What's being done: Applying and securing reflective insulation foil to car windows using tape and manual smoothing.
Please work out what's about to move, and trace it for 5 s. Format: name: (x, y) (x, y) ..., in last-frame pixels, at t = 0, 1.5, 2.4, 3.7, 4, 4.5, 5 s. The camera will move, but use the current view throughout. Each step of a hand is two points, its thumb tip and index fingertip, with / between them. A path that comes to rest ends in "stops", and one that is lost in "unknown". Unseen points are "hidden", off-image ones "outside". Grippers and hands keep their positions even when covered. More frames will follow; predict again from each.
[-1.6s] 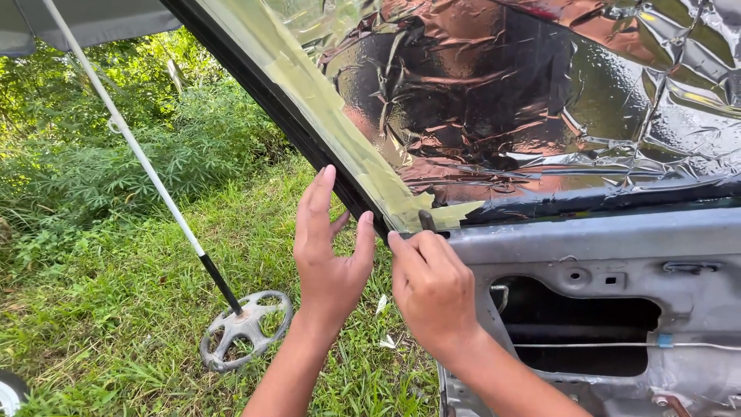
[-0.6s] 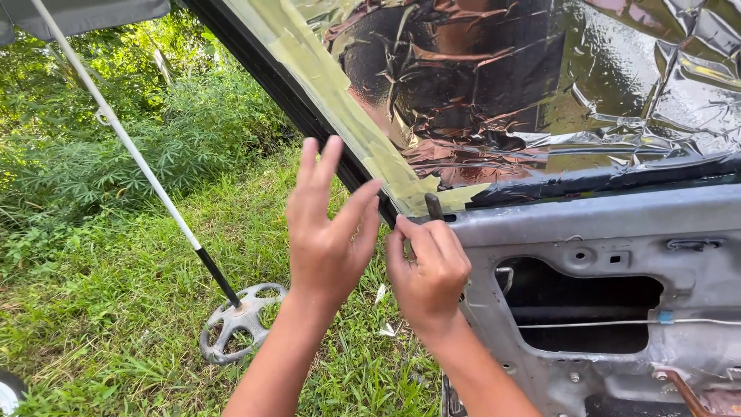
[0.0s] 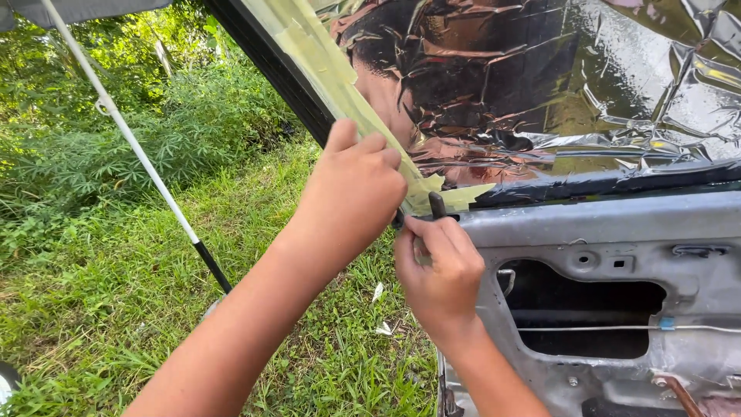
small metal razor blade: (419, 218) (453, 230) (450, 219) (342, 180) (333, 97) (316, 84) (293, 54)
thin curly strip of masking tape: hidden hidden hidden outside (195, 150) (285, 118) (289, 107)
left hand: (388, 183)/(387, 191) (389, 200)/(365, 208) (388, 194)/(382, 197) unknown
right hand: (415, 226)/(403, 223) (466, 243)/(464, 244) (462, 232)/(462, 231) (353, 193)/(344, 186) (341, 123)/(336, 115) (324, 103)/(323, 83) (319, 70)/(302, 53)

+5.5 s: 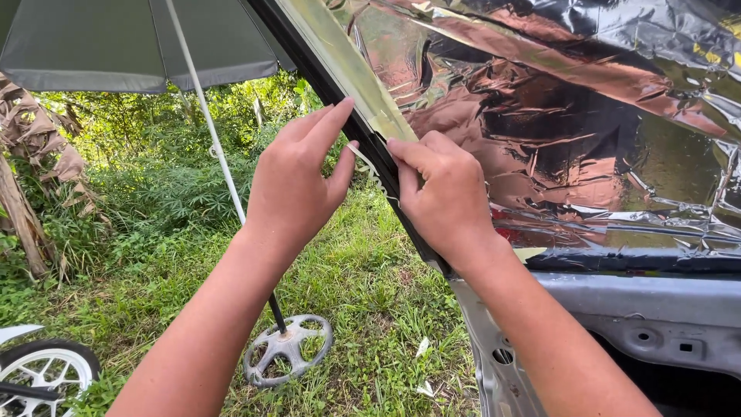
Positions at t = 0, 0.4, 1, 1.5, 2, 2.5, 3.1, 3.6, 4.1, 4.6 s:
small metal razor blade: (381, 140) (394, 150) (385, 147) (382, 145) (380, 140) (381, 137) (404, 162) (402, 167) (367, 134) (348, 97)
thin curly strip of masking tape: (369, 166) (372, 167) (372, 163) (369, 164) (370, 160) (375, 156) (373, 161) (372, 164) (344, 133) (306, 85)
left hand: (352, 147)/(350, 101) (353, 144)/(353, 99) (354, 145)/(353, 99) (353, 147)/(354, 99) (350, 142)/(354, 97) (354, 125)/(357, 115) (370, 121)/(383, 118) (339, 113)/(339, 94) (319, 87)/(316, 93) (274, 48)/(278, 58)
right hand: (401, 156)/(388, 147) (410, 159)/(401, 145) (388, 165)/(382, 147) (389, 161)/(381, 143) (380, 159)/(379, 139) (391, 152)/(383, 138) (409, 173)/(405, 157) (411, 183)/(406, 163) (371, 152)/(375, 136) (351, 111)/(348, 110)

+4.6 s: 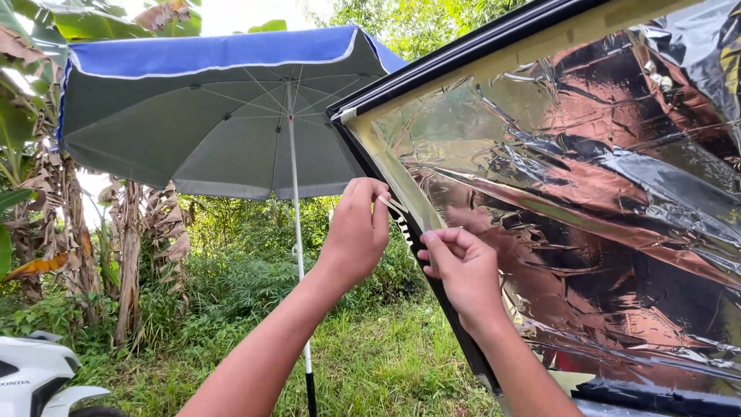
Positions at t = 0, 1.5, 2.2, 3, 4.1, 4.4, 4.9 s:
small metal razor blade: (426, 227) (364, 97) (388, 144) (373, 162) (356, 332) outside outside
thin curly strip of masking tape: (399, 218) (348, 138) (297, 148) (306, 175) (326, 350) outside outside
left hand: (384, 196)/(384, 201) (338, 115)/(344, 107) (292, 120)/(302, 114) (317, 146)/(324, 141) (350, 334)/(362, 318) outside outside
right hand: (427, 236)/(425, 235) (360, 103)/(364, 111) (393, 153)/(391, 159) (369, 149)/(369, 150) (364, 338)/(364, 346) outside outside

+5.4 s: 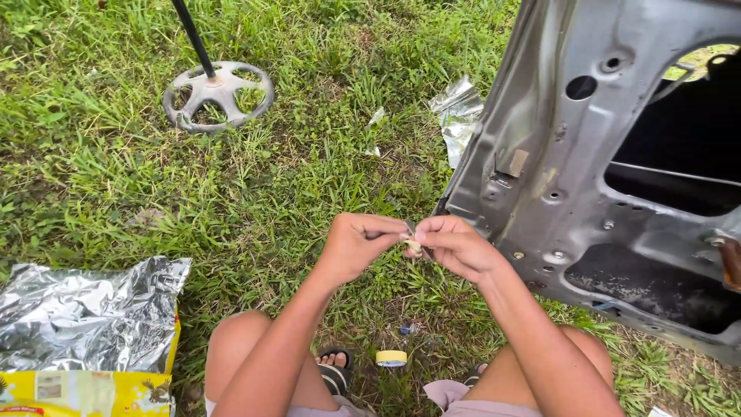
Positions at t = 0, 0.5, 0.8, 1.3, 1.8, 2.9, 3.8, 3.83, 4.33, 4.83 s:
small metal razor blade: (410, 231) (423, 231) (432, 237) (433, 244) (423, 237) (431, 232) (428, 233) (429, 234) (515, 42) hidden
thin curly strip of masking tape: (412, 246) (415, 235) (414, 238) (415, 239) (383, 220) (420, 249) (437, 301) (437, 301) hidden hidden
left hand: (398, 234)/(411, 226) (419, 262)/(415, 228) (415, 252)/(416, 222) (407, 244)/(413, 237) (390, 246)/(391, 223) (411, 247)/(417, 238) (429, 233)/(430, 230) (428, 233)/(430, 229) (421, 81)/(429, 89) unknown
right hand: (416, 235)/(409, 240) (422, 230)/(417, 230) (432, 235)/(428, 237) (447, 244)/(440, 247) (429, 245)/(423, 242) (433, 236)/(425, 233) (430, 247)/(423, 240) (429, 247)/(424, 242) (505, 149)/(504, 151) unknown

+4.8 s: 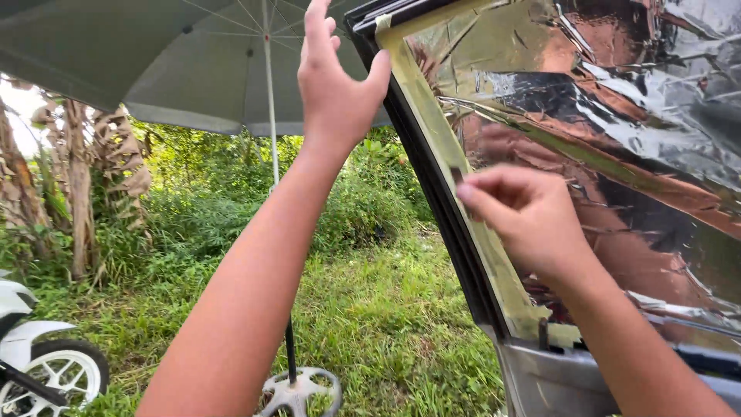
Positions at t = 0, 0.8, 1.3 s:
small metal razor blade: (457, 178) (449, 124) (451, 124)
left hand: (380, 59)/(333, 1) (387, 37)/(390, 37) unknown
right hand: (460, 193)/(457, 198) (447, 133)/(444, 137) (446, 127)/(447, 131)

